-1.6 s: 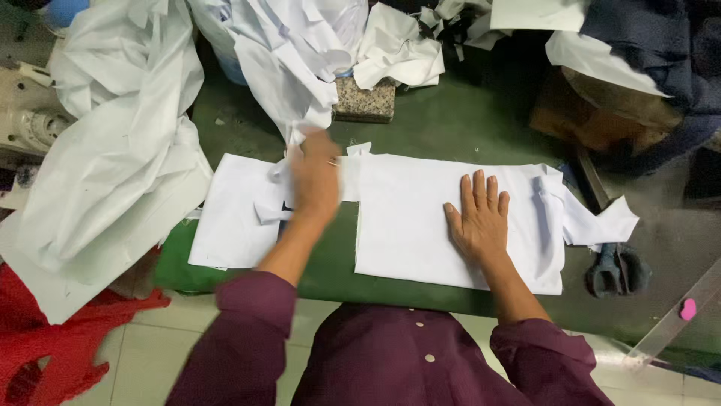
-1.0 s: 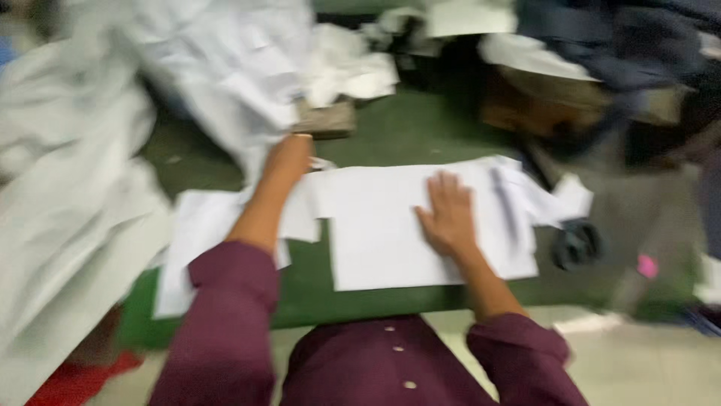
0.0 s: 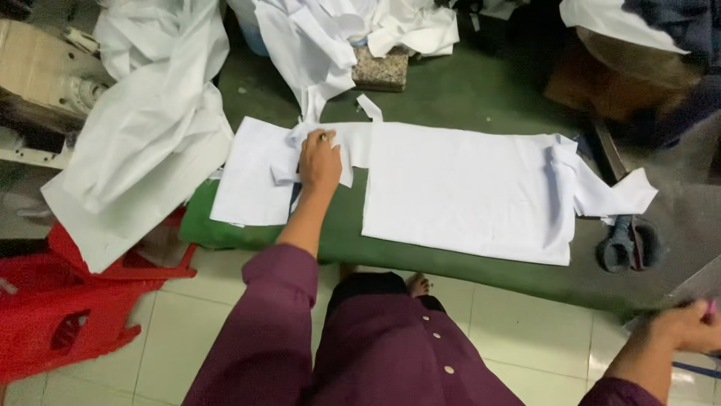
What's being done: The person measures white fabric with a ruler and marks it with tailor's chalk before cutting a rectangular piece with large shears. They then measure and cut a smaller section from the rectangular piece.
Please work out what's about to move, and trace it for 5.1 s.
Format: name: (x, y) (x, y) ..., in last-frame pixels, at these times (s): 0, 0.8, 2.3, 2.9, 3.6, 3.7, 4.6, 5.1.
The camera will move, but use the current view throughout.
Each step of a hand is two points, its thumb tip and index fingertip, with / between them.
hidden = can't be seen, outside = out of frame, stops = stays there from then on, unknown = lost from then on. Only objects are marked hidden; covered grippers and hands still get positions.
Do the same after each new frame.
clear plastic ruler: (689, 293) (630, 317) (440, 220) (390, 222) (375, 223) (396, 226) (347, 210) (342, 209)
pink tailor's chalk: (711, 309) (589, 347) (463, 301) (379, 298) (362, 293) (372, 296) (348, 289) (358, 273)
left hand: (338, 151)/(334, 134) (359, 214)/(360, 197) (361, 203)/(358, 190) (349, 137)/(347, 129) (361, 141)/(369, 127) (351, 145)/(364, 131) (363, 191)/(367, 151) (363, 191)/(367, 150)
right hand: (706, 303)/(707, 308) (595, 350)/(580, 346) (458, 301)/(460, 303) (381, 299)/(386, 304) (364, 296)/(368, 299) (372, 297)/(377, 300) (347, 291)/(351, 295) (358, 277)/(363, 281)

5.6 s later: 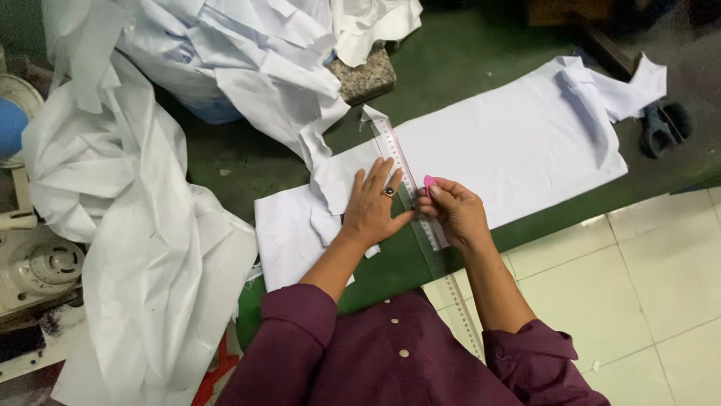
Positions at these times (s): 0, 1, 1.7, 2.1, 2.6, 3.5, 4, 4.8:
clear plastic ruler: (428, 232) (424, 233) (429, 248) (430, 254) (542, 187) (364, 171) (320, 178) (329, 178)
pink tailor's chalk: (429, 182) (402, 147) (438, 245) (457, 296) (600, 237) (520, 180) (520, 176) (475, 150)
left hand: (413, 214)/(401, 170) (411, 212)/(394, 196) (417, 214)/(397, 173) (415, 215)/(394, 175) (403, 205)/(380, 176) (347, 174)/(340, 157) (351, 162)/(331, 164) (356, 161)/(339, 164)
right hand: (433, 187)/(432, 182) (405, 150)/(403, 143) (441, 250)/(438, 242) (467, 295)/(461, 293) (608, 238)/(607, 238) (530, 177)/(523, 176) (528, 177)/(528, 175) (481, 146)/(482, 145)

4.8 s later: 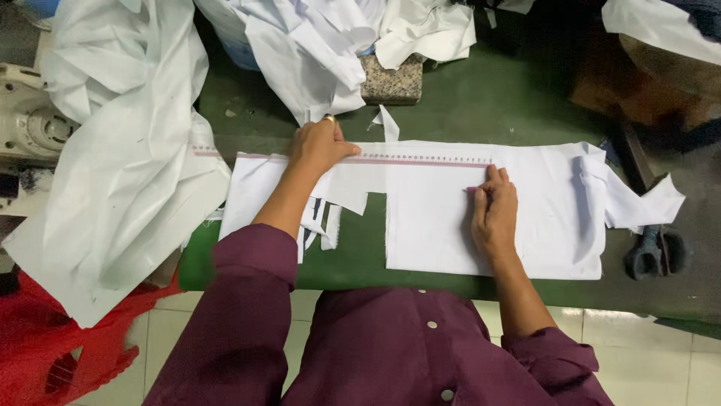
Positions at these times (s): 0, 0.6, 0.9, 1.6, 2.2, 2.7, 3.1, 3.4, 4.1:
clear plastic ruler: (324, 155) (351, 151) (347, 150) (350, 142) (355, 240) (357, 241) (359, 241) (384, 205) (505, 250)
pink tailor's chalk: (472, 189) (498, 181) (504, 177) (522, 154) (534, 232) (534, 241) (517, 256) (554, 295) (519, 324)
left hand: (355, 150)/(339, 146) (381, 147)/(363, 145) (381, 146)/(364, 144) (386, 141)/(364, 122) (382, 238)/(363, 236) (382, 240)/(363, 239) (385, 238)/(363, 235) (379, 195)/(368, 196) (497, 235)/(507, 199)
right hand: (479, 188)/(480, 188) (507, 181)/(508, 182) (517, 176)/(516, 177) (522, 159)/(526, 153) (534, 238)/(542, 236) (536, 248)/(540, 248) (519, 261)/(523, 261) (552, 302)/(552, 302) (519, 333)/(519, 327)

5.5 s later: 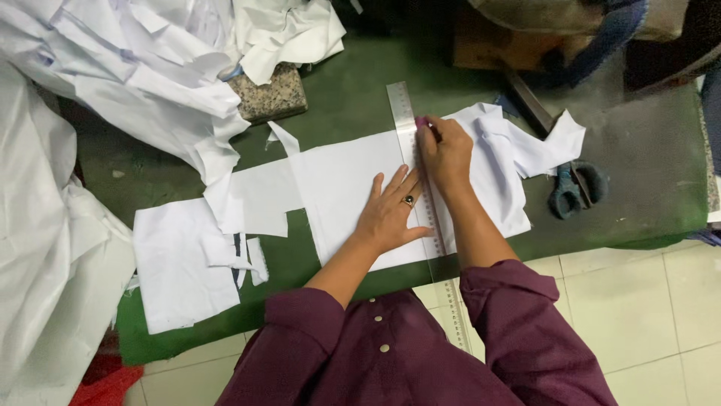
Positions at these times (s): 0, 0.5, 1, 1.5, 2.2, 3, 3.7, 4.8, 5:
clear plastic ruler: (427, 220) (430, 221) (436, 265) (432, 265) (431, 262) (625, 209) (631, 179) stops
pink tailor's chalk: (421, 122) (442, 224) (448, 307) (429, 282) (429, 282) (632, 244) hidden (625, 187) (625, 187)
large shears with dark blue handles: (559, 156) (559, 156) (559, 156) (559, 156) (559, 156) (559, 156) (553, 155) (488, 347) (423, 378)
left hand: (432, 234)/(423, 181) (437, 234)/(421, 181) (437, 257)/(426, 229) (417, 220)/(408, 187) (419, 218)/(409, 186) (418, 224)/(394, 184) (381, 221)/(350, 186) (315, 278)/(321, 279) (313, 275)/(322, 279)
right hand: (418, 129)/(423, 120) (442, 229)/(442, 222) (454, 312)/(451, 308) (436, 289)/(436, 283) (435, 287)/(435, 281) (636, 249)/(638, 248) (586, 194)/(593, 167) (474, 405)/(472, 378) outside

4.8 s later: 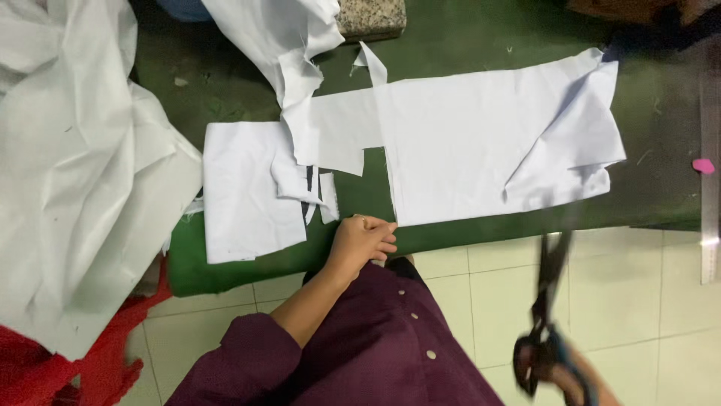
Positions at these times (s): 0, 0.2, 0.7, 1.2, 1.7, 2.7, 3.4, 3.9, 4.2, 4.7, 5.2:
large shears with dark blue handles: (544, 310) (458, 337) (417, 281) (418, 257) (418, 232) (513, 280) (588, 308) (553, 278) (547, 250) (555, 216) (551, 176)
left hand: (395, 223)/(394, 227) (394, 220)/(395, 227) (405, 218)/(404, 224) (400, 220)/(403, 225) (400, 221)/(399, 229) (324, 95)/(323, 84) (565, 148)/(561, 124) (511, 208)/(503, 146) (512, 208)/(500, 145) (514, 207)/(505, 144) (517, 206)/(507, 144)
right hand: (527, 363)/(522, 339) (473, 370)/(477, 382) (417, 342)/(411, 328) (418, 312)/(412, 302) (417, 283)/(410, 271) (506, 335)/(501, 333) (589, 372)/(564, 336) (551, 330)/(543, 322) (541, 303)/(536, 295) (550, 266)/(539, 255) (543, 229)/(531, 217)

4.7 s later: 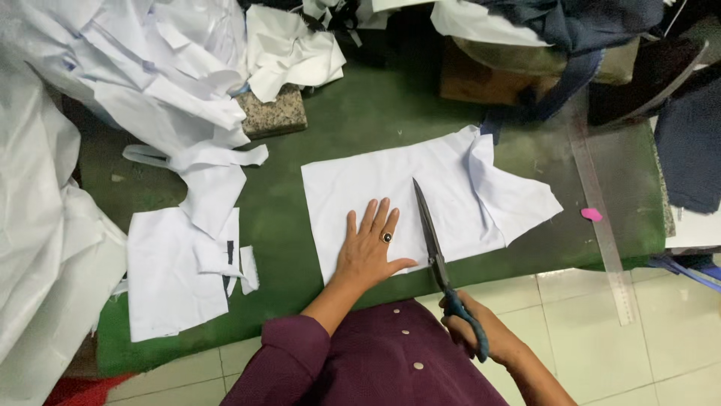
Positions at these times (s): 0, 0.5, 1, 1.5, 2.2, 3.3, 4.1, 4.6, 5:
large shears with dark blue handles: (440, 271) (433, 235) (470, 140) (469, 139) (468, 133) (538, 143) stops
folded white fabric panel: (372, 214) (370, 216) (365, 215) (365, 219) (362, 231) (359, 229) (354, 224) (380, 214) (360, 221)
wide crumpled white fabric offcut: hidden hidden (479, 181) (497, 176) (488, 176) (501, 150) stops
left hand: (415, 264)/(397, 209) (416, 263)/(398, 209) (374, 227)/(366, 210) (333, 271)/(324, 272) (319, 228)/(296, 230) (291, 240)/(292, 254) (294, 236)/(290, 240) (339, 235)/(324, 242) (304, 246)/(292, 254)
right hand: (444, 319)/(439, 308) (435, 283)/(429, 273) (466, 189)/(490, 151) (381, 172)/(380, 157) (454, 141)/(472, 128) (453, 157)/(477, 139) (406, 226)/(420, 216) (435, 208)/(452, 189) (416, 214)/(429, 189)

